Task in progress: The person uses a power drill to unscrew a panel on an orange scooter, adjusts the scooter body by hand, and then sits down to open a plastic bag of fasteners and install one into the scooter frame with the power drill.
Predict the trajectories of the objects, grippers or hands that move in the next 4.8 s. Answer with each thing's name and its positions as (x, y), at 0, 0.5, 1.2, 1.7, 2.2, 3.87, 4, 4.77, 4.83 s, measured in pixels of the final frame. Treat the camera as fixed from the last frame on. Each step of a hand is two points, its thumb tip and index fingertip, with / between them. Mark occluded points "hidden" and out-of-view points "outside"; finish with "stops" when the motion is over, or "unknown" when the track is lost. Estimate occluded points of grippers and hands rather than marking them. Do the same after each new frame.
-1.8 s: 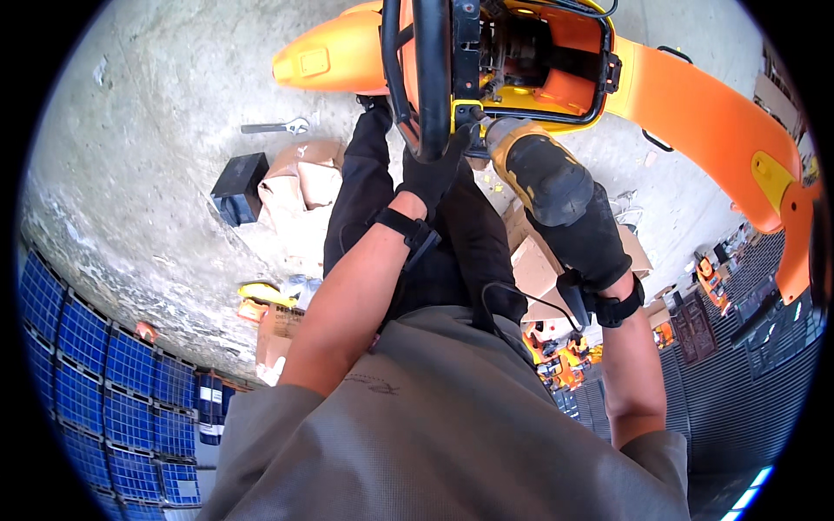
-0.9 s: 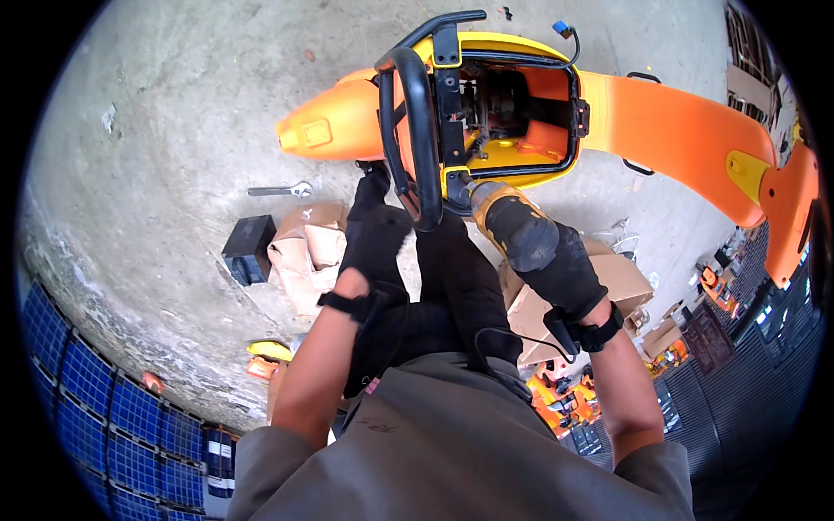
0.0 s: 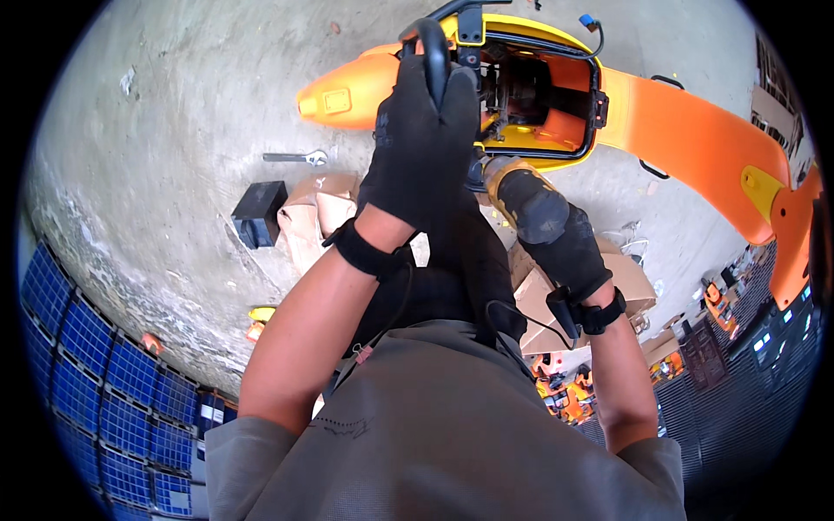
yellow and black power drill: (525, 199) (531, 195) (527, 193) (527, 193) (527, 192) (528, 177) (527, 177) (567, 249) (567, 256)
left hand: (464, 95)/(462, 71) (473, 81)/(441, 58) (472, 69)/(428, 27) (467, 71)/(422, 30) (468, 71)/(428, 37) (476, 70)/(449, 63) (477, 69)/(452, 63) (400, 236)/(423, 222) (414, 241)/(434, 227)
right hand: (515, 226)/(520, 197) (521, 220)/(523, 197) (519, 222)/(521, 199) (520, 217)/(520, 198) (519, 219)/(519, 197) (538, 206)/(533, 178) (538, 204)/(533, 178) (555, 271)/(551, 252) (551, 279)/(549, 260)

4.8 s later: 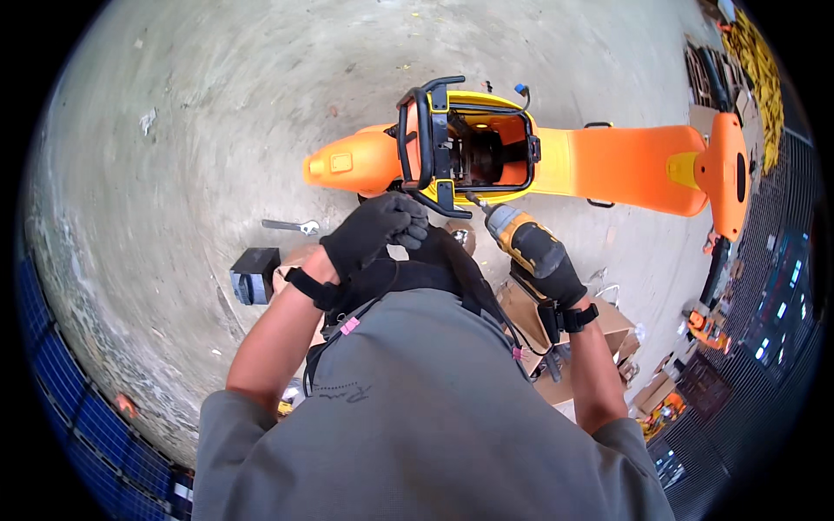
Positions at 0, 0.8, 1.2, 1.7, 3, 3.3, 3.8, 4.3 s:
yellow and black power drill: (524, 241) (519, 285) (539, 282) (570, 260) (518, 126) (502, 109) (498, 103) (484, 93)
left hand: (413, 218)/(425, 215) (424, 211)/(437, 211) (446, 210)/(461, 202) (488, 190)/(493, 188) (461, 122)/(466, 117) (461, 118)/(462, 115) (463, 119)/(466, 122) (508, 146)/(509, 144)
right hand: (517, 265)/(511, 245) (507, 310)/(509, 277) (527, 309)/(530, 272) (565, 287)/(561, 256) (518, 149)/(506, 130) (508, 135)/(499, 119) (508, 129)/(500, 116) (499, 119)/(494, 114)

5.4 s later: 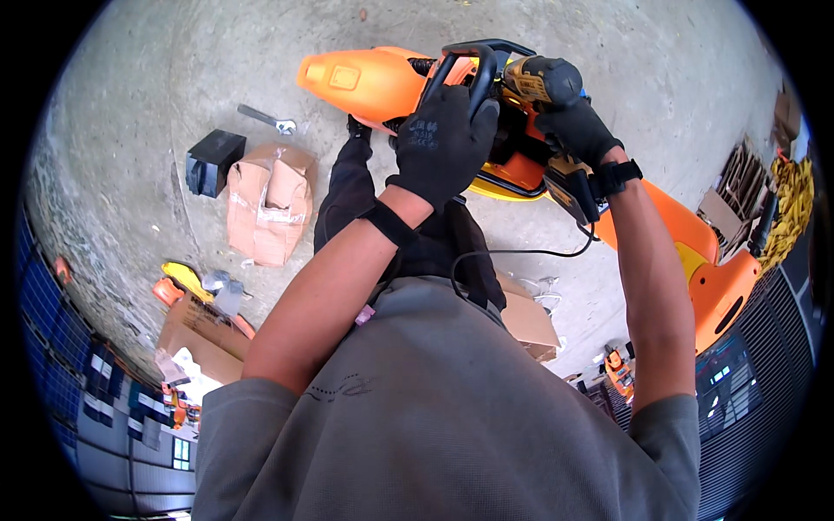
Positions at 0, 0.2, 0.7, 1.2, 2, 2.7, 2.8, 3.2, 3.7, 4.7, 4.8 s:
yellow and black power drill: (542, 82) (541, 82) (540, 81) (536, 83) (574, 132) (547, 258) (543, 259) (530, 261) (524, 264) (485, 228) (483, 220)
left hand: (486, 111)/(468, 92) (484, 112)/(468, 88) (486, 111)/(470, 91) (482, 110)/(468, 84) (443, 128)/(453, 109) (478, 178)/(485, 183) (475, 179)/(483, 186) (469, 180)/(482, 184) (466, 193)/(479, 190) (437, 166)/(448, 170) (438, 165)/(449, 167)
right hand: (537, 121)/(539, 122) (537, 121)/(539, 122) (537, 119)/(538, 119) (539, 119)/(542, 118) (560, 155)/(566, 127) (522, 282)/(534, 263) (518, 283)/(529, 263) (509, 285)/(513, 268) (504, 285)/(505, 273) (482, 249)/(487, 222) (480, 240)/(485, 213)

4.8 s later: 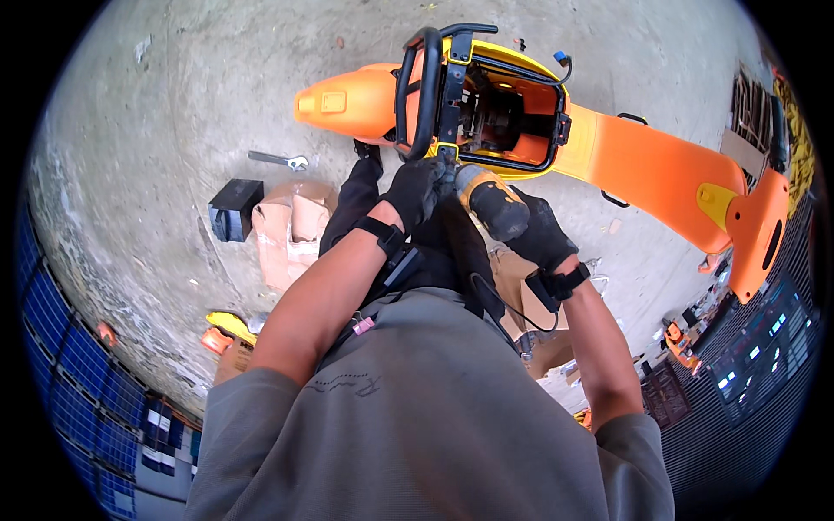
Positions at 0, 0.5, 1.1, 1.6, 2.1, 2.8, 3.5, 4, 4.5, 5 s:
yellow and black power drill: (491, 202) (486, 183) (488, 167) (489, 159) (487, 158) (488, 158) (490, 155) (481, 161) (499, 172) (531, 202)
left hand: (438, 161)/(450, 160) (444, 155)/(452, 151) (413, 174)/(423, 176) (463, 78)/(438, 79) (464, 71)/(441, 74) (462, 71)/(441, 67) (458, 69)/(439, 68) (455, 74)/(437, 67) (444, 78)/(420, 71) (462, 198)/(466, 198)
right hand: (493, 223)/(492, 195) (483, 203)/(483, 180) (496, 197)/(495, 181) (495, 195)/(499, 189) (492, 195)/(497, 189) (494, 194)/(497, 186) (500, 189)/(502, 175) (502, 183)/(494, 162) (511, 194)/(502, 174) (522, 231)/(517, 206)

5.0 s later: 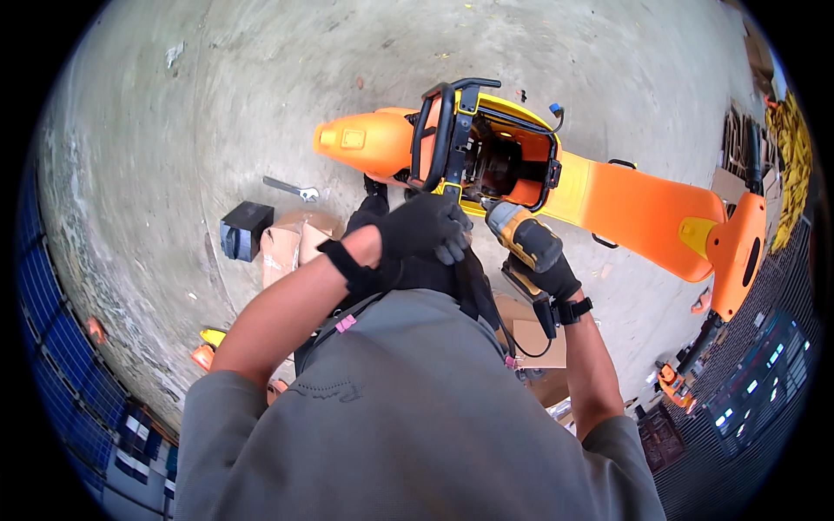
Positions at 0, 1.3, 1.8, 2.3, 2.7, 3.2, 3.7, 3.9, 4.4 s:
yellow and black power drill: (524, 236) (551, 239) (545, 196) (518, 121) (514, 113) (497, 91) stops
left hand: (465, 227)/(468, 227) (491, 157)/(502, 170) (486, 148)/(494, 146) (498, 127)/(495, 114) (489, 116)/(492, 108) (531, 173)/(529, 174) (460, 124)/(445, 121) (459, 123)/(448, 123) (451, 119)/(449, 127)
right hand: (515, 261)/(511, 238) (540, 260)/(541, 235) (538, 215)/(533, 196) (516, 148)/(509, 123) (519, 143)/(511, 128) (512, 123)/(516, 124) (508, 127)/(512, 128) stops

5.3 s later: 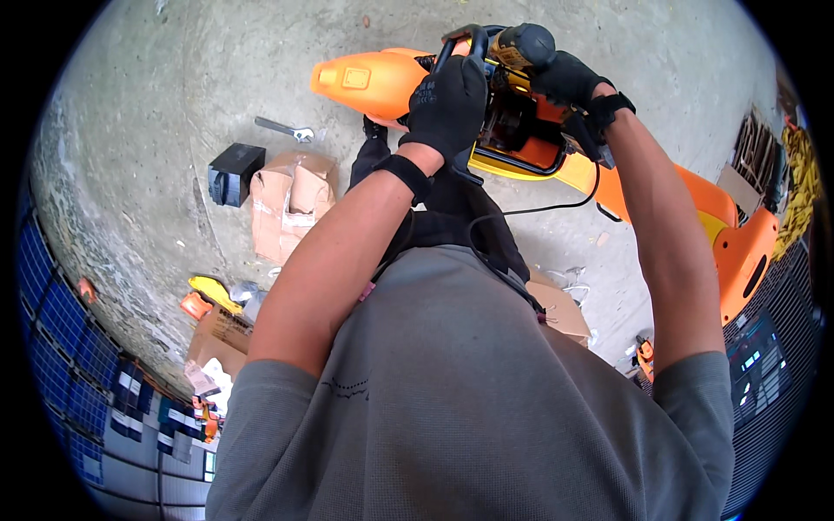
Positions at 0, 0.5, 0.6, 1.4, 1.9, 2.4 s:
yellow and black power drill: (524, 48) (525, 49) (525, 50) (574, 95) (541, 220) (512, 280)
orange and yellow scooter: (545, 133) (545, 133) (545, 133) (543, 133) (563, 137) (560, 152)
left hand: (475, 67)/(471, 68) (477, 66)/(469, 67) (477, 65)/(470, 69) (470, 83)/(467, 71) (456, 81)/(468, 59) (478, 62)/(467, 76)
right hand: (534, 86)/(536, 86) (536, 84)/(540, 84) (537, 82)/(542, 82) (570, 121)/(565, 96) (537, 233)/(548, 209) (486, 286)/(497, 279)

